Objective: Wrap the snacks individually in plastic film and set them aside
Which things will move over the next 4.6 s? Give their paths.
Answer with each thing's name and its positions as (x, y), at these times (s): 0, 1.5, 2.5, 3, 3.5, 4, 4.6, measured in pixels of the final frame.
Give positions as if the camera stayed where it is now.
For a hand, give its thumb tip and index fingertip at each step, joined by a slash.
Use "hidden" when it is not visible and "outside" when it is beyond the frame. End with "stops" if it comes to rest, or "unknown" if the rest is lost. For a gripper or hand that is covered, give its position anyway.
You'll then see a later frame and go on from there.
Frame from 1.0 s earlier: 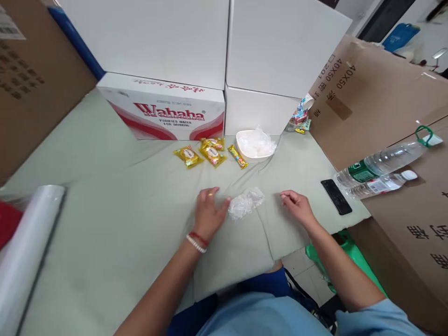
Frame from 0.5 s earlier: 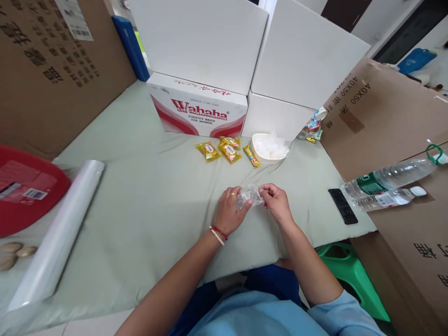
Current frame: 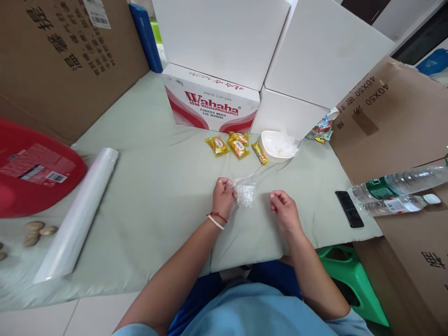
clear plastic film sheet: (244, 192) (259, 195) (256, 197) (257, 192) (260, 195) (266, 202) (268, 196)
left hand: (231, 179)/(229, 184) (231, 174)/(227, 182) (233, 175)/(228, 183) (234, 171)/(233, 178) (243, 190)/(236, 186) (241, 183)/(233, 185) (250, 196)/(243, 191)
right hand: (271, 193)/(271, 195) (293, 204)/(295, 206) (259, 212)/(260, 216) (263, 208)/(263, 212) (263, 210)/(263, 210) (239, 201)/(238, 201) (249, 190)/(246, 191)

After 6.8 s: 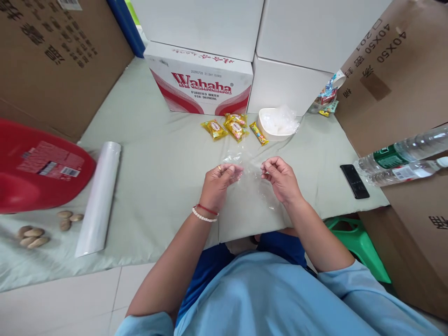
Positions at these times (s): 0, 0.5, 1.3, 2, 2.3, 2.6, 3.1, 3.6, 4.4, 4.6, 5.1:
clear plastic film sheet: (250, 187) (238, 183) (240, 175) (233, 192) stops
yellow snack packet: (236, 131) (236, 131) (236, 131) (236, 131) (236, 131) (236, 131) (236, 131) (236, 131) (236, 131) (237, 174) (234, 172)
right hand: (266, 161)/(269, 165) (269, 150)/(271, 152) (272, 141)/(270, 139) (284, 216)/(274, 205) (226, 203)/(221, 195) (199, 213)/(195, 195) (202, 236)/(195, 218) (244, 149)/(244, 139) (239, 155)/(244, 161) (236, 173)/(236, 162) (238, 179)/(231, 165)

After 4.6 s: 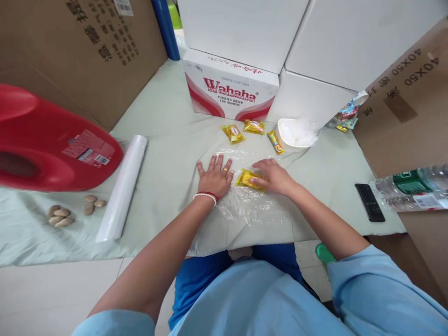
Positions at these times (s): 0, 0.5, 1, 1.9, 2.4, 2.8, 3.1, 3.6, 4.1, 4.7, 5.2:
clear plastic film sheet: (249, 196) (249, 196) (249, 196) (249, 196) (249, 196) (249, 196) (247, 200) (250, 193) (253, 187) (246, 185) (241, 176)
yellow snack packet: (251, 180) (251, 179) (248, 189) (248, 189) (248, 189) (248, 189) (248, 189) (253, 187) stops
narrow yellow snack bar: (275, 142) (275, 142) (274, 137) (249, 178) (250, 178) (247, 179) (246, 180) (254, 177) (254, 179) (244, 178) (246, 178)
left hand: (232, 171)/(231, 160) (232, 171)/(231, 160) (233, 172)/(231, 160) (233, 172)/(231, 160) (231, 169)/(230, 157) (224, 178)/(226, 161) (216, 192)/(231, 185) (235, 188)/(246, 183) (231, 185)/(248, 185) (232, 203)/(235, 192) (191, 171)/(189, 176)
right hand: (252, 179)/(252, 168) (252, 186)/(248, 171) (274, 148)/(274, 142) (258, 185)/(252, 177) (257, 181)/(253, 177) (254, 182)/(248, 177) (254, 183)/(248, 178) (257, 201)/(253, 191) (259, 193)/(252, 191) (254, 172)/(251, 177) (252, 173)/(250, 177)

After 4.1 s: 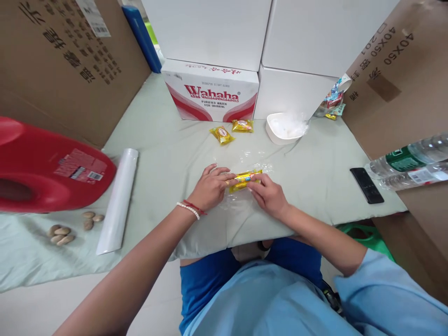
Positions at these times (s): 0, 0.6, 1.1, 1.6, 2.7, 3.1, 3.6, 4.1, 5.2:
clear plastic film sheet: (245, 184) (239, 183) (233, 175) (245, 171) (236, 173) (239, 180) (229, 179) (227, 179) (245, 172)
yellow snack packet: (243, 185) (240, 183) (242, 184) (253, 184) (251, 182) (240, 182) (234, 182) (232, 181) (244, 177)
narrow yellow snack bar: (246, 176) (237, 176) (239, 176) (254, 177) (249, 175) (236, 176) (233, 177) (232, 176) (247, 169)
left hand: (223, 185)/(241, 183) (228, 202)/(228, 191) (181, 176)/(180, 181) (242, 179)/(246, 176) (243, 178)/(244, 183) (236, 183)/(240, 188) (208, 177)/(200, 166) unknown
right hand: (251, 189)/(245, 188) (245, 169)/(243, 175) (243, 171)/(242, 175) (253, 171)/(252, 170) (249, 170)/(241, 170) (246, 185)/(233, 178) (244, 183)/(231, 183) (243, 183)/(232, 184) (245, 192)/(234, 188)

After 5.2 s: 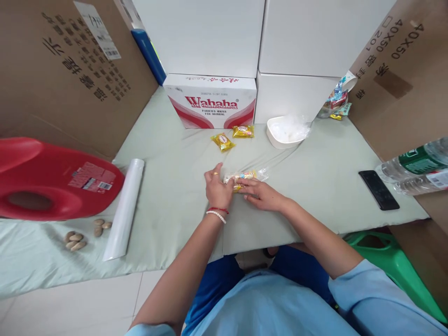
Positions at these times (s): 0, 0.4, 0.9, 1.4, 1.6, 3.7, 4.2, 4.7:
clear plastic film sheet: (243, 178) (243, 181) (250, 179) (257, 187) (255, 188) (341, 114) (345, 118) (345, 118)
yellow snack packet: (242, 184) (244, 185) (248, 179) (257, 187) (255, 188) (341, 114) (345, 118) (345, 118)
narrow yellow snack bar: (244, 175) (243, 177) (249, 175) (256, 182) (256, 186) (341, 114) (345, 118) (345, 118)
clear plastic film sheet: (293, 129) (293, 129) (293, 129) (293, 129) (293, 129) (293, 129) (293, 129) (258, 162)
left hand: (231, 177)/(222, 166) (240, 180)/(230, 181) (247, 181)/(242, 178) (263, 200)/(267, 190) (247, 189)/(241, 184) unknown
right hand: (244, 198)/(233, 195) (256, 178)/(249, 177) (261, 181)/(261, 186) (263, 181)/(256, 181) (261, 184)/(255, 183) (341, 114)/(350, 111) (306, 114)/(307, 113) (274, 162)/(271, 166)

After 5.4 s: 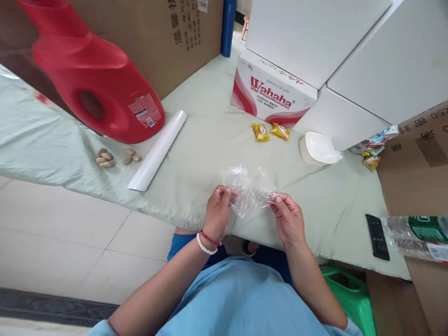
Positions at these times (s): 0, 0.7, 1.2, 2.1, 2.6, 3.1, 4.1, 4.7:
clear plastic film sheet: (248, 189) (258, 191) (255, 189) (270, 200) (269, 200) (272, 210) (273, 214) (280, 216)
left hand: (231, 187)/(231, 195) (215, 189)/(212, 185) (222, 191)/(224, 190) (261, 204)/(254, 208) (262, 204)/(255, 206) (269, 211)/(260, 211) (265, 207)/(255, 205) (276, 210)/(269, 210)
right hand: (276, 197)/(273, 199) (303, 211)/(299, 207) (273, 213)/(268, 212) (264, 215)/(265, 218) (259, 221)/(260, 223) (270, 210)/(269, 214) (284, 214)/(280, 208) (277, 211)/(280, 204)

